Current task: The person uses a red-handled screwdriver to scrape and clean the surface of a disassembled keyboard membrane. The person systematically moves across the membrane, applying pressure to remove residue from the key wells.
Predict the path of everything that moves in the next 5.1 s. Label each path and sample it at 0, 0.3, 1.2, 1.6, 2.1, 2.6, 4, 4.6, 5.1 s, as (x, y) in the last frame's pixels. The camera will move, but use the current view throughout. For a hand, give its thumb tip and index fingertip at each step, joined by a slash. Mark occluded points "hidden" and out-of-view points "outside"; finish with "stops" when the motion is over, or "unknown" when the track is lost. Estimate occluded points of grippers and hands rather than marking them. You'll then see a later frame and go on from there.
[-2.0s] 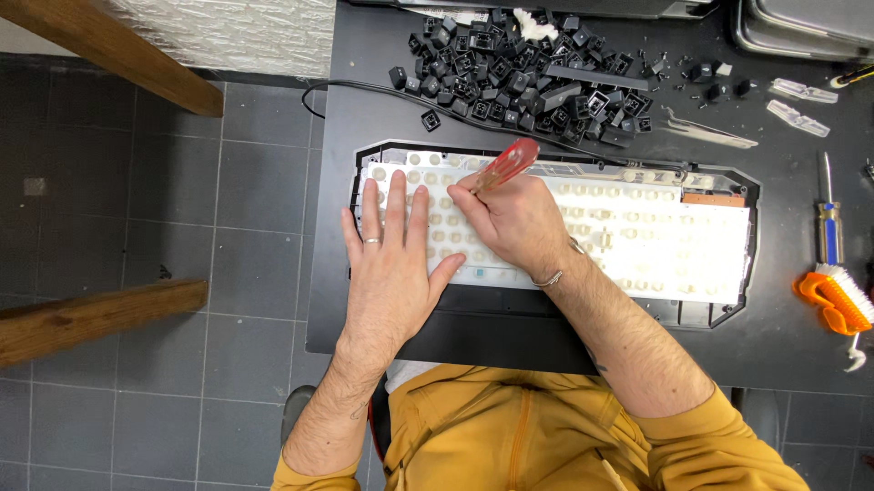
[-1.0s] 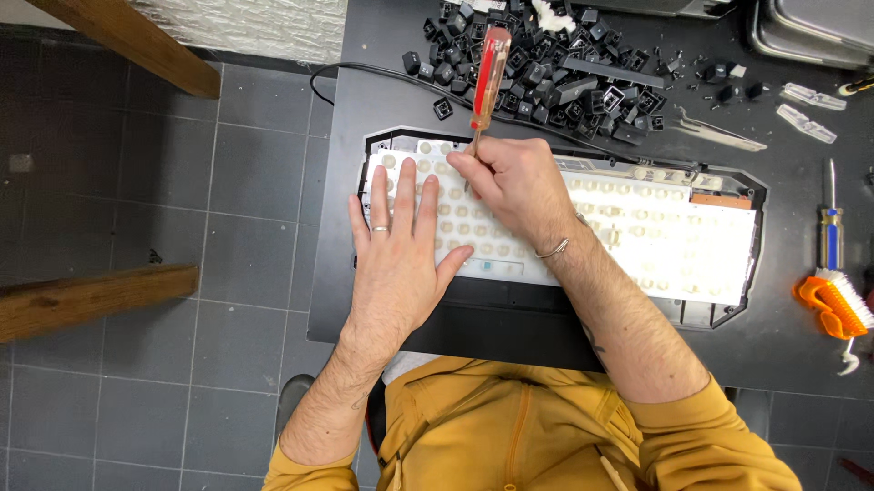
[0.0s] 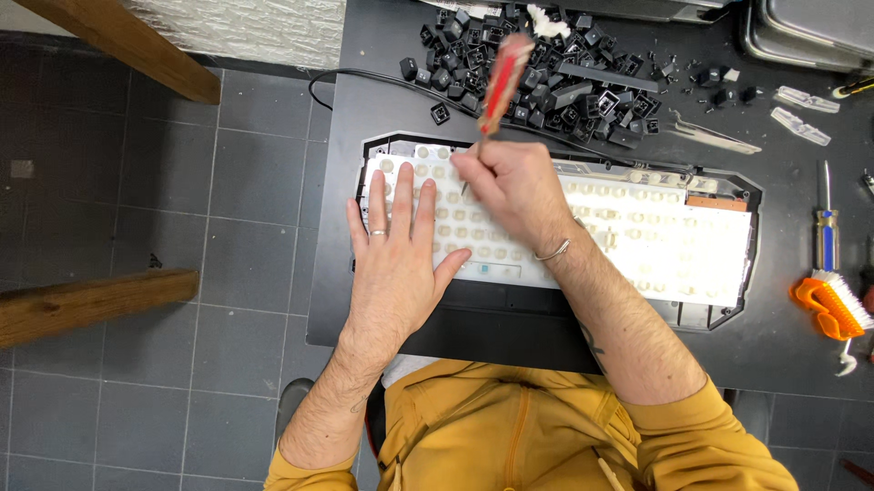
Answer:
red-handled flathead screwdriver: (489, 120) (488, 120) (483, 133) (505, 122) (515, 204) (515, 249) (507, 251) (509, 230) (509, 229)
left hand: (471, 251)/(429, 184) (471, 251)/(429, 184) (471, 250)/(429, 183) (461, 258)/(408, 171) (450, 271)/(396, 200) (435, 257)/(385, 202) stops
right hand: (452, 159)/(471, 187) (456, 157)/(469, 184) (453, 164)/(470, 193) (457, 158)/(468, 195) (459, 208)/(460, 224) (469, 233)/(471, 229) (457, 240)/(462, 239) (462, 232)/(458, 224) (457, 230)/(455, 223)

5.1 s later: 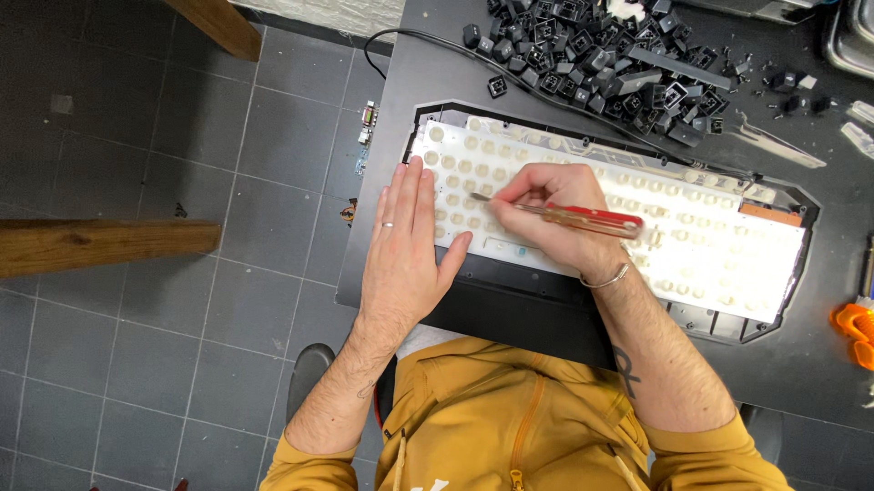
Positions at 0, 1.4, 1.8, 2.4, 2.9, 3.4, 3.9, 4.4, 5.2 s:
red-handled flathead screwdriver: (552, 213) (546, 165) (511, 186) (515, 192) (516, 189) (516, 196) (502, 205) (502, 178) (491, 184)
right hand: (497, 208)/(496, 200) (488, 182)/(479, 202) (472, 191)/(472, 205) (476, 198)/(470, 206) (474, 201)/(466, 213) (473, 199)/(463, 210) (461, 203)/(453, 207) (461, 183)/(450, 187) (449, 186)/(442, 191)

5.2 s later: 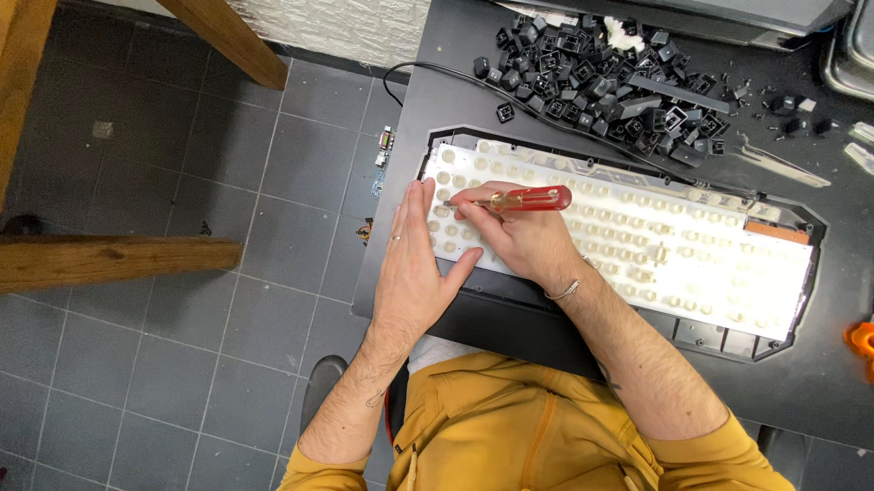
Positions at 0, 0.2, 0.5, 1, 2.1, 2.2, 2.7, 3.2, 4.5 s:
red-handled flathead screwdriver: (503, 202) (506, 203) (509, 200) (510, 198) (486, 251) (487, 245) (484, 226) (482, 218) (842, 406)
left hand: (481, 251)/(419, 185) (482, 251)/(419, 184) (482, 251)/(417, 183) (481, 253)/(417, 184) (466, 261)/(406, 182) stops
right hand: (463, 204)/(456, 209) (461, 205)/(455, 210) (466, 203)/(460, 210) (466, 203)/(457, 211) (445, 248)/(438, 248) (443, 246)/(438, 247) (440, 233)/(435, 234) (441, 229)/(433, 236) (771, 328)/(771, 332)

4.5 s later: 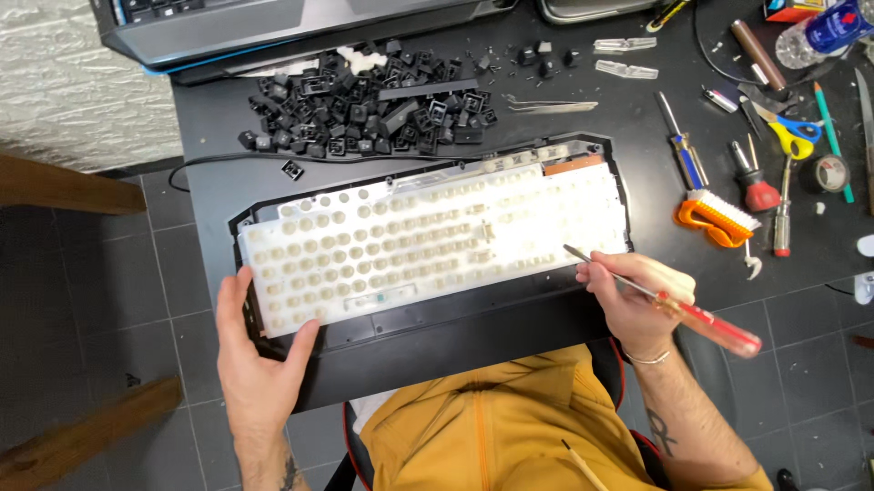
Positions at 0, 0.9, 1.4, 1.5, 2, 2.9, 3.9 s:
red-handled flathead screwdriver: (658, 299) (499, 228) (496, 219) (499, 225) (581, 256) (550, 269) (566, 288)
left hand: (312, 326)/(228, 278) (409, 235)/(377, 215) (410, 233)/(381, 216) (409, 234)/(380, 216) (413, 236)/(381, 216) (434, 244)/(431, 190) (434, 244)/(427, 190)
right hand: (587, 256)/(587, 260) (455, 216)/(453, 213) (453, 209)/(450, 207) (453, 208)/(450, 207) (526, 221)/(526, 218) (517, 234)/(520, 236) (516, 245)/(521, 249)

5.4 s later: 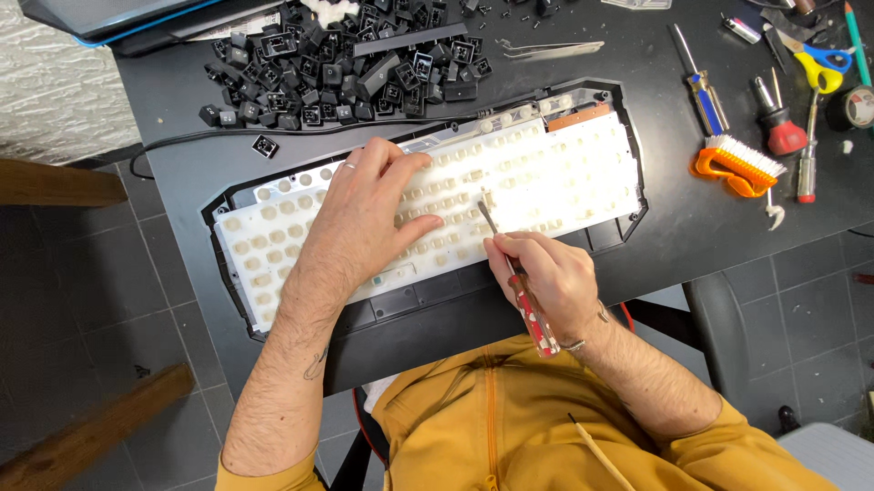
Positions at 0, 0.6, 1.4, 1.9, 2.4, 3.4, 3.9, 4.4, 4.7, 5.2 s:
red-handled flathead screwdriver: (518, 281) (512, 275) (532, 291) (543, 290) (517, 304) (513, 294) (516, 293) (531, 291) (621, 276) (671, 230)
left hand: (436, 228)/(427, 165) (435, 228)/(426, 165) (436, 230)/(427, 166) (436, 230)/(427, 166) (436, 228)/(427, 169) (435, 229)/(428, 167) (436, 229)/(429, 168) (436, 230)/(429, 166) (437, 231)/(430, 168) (448, 244)/(432, 169)
right hand: (500, 245)/(500, 251) (496, 239)/(504, 249) (508, 249)/(515, 257) (509, 263)/(502, 262) (494, 270)/(495, 273) (489, 262)/(490, 266) (487, 261)/(490, 261) (496, 261)/(496, 261) (572, 249)/(566, 253) (642, 192)/(644, 183)

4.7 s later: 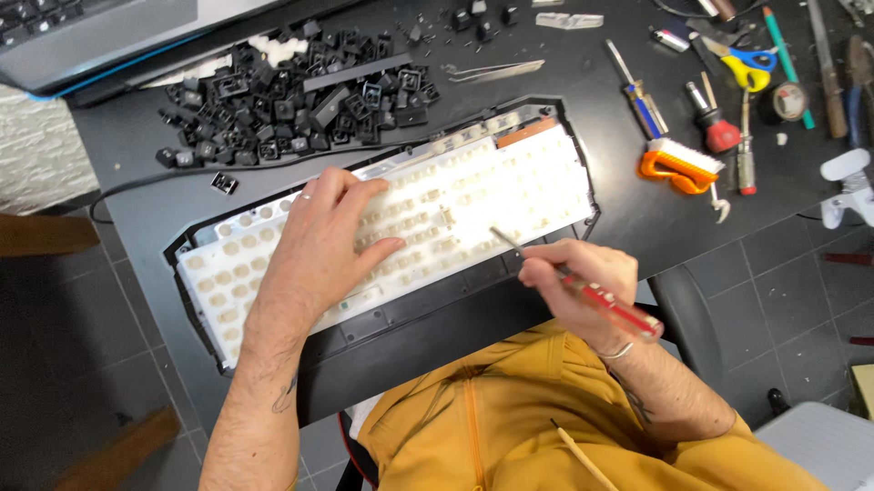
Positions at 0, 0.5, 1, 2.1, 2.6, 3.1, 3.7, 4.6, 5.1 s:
red-handled flathead screwdriver: (572, 280) (618, 231) (611, 230) (612, 238) (625, 218) (626, 208) (616, 170) (623, 165) (570, 240)
left hand: (398, 251)/(384, 190) (410, 262)/(387, 191) (408, 262)/(392, 195) (415, 267)/(421, 207) stops
right hand: (524, 258)/(520, 262) (588, 197)/(588, 188) (571, 201)/(571, 195) (580, 217)/(567, 230) (591, 204)/(572, 221) (594, 200)/(575, 226) (587, 178)/(570, 212) (590, 177)/(571, 214) (531, 217)/(520, 218)

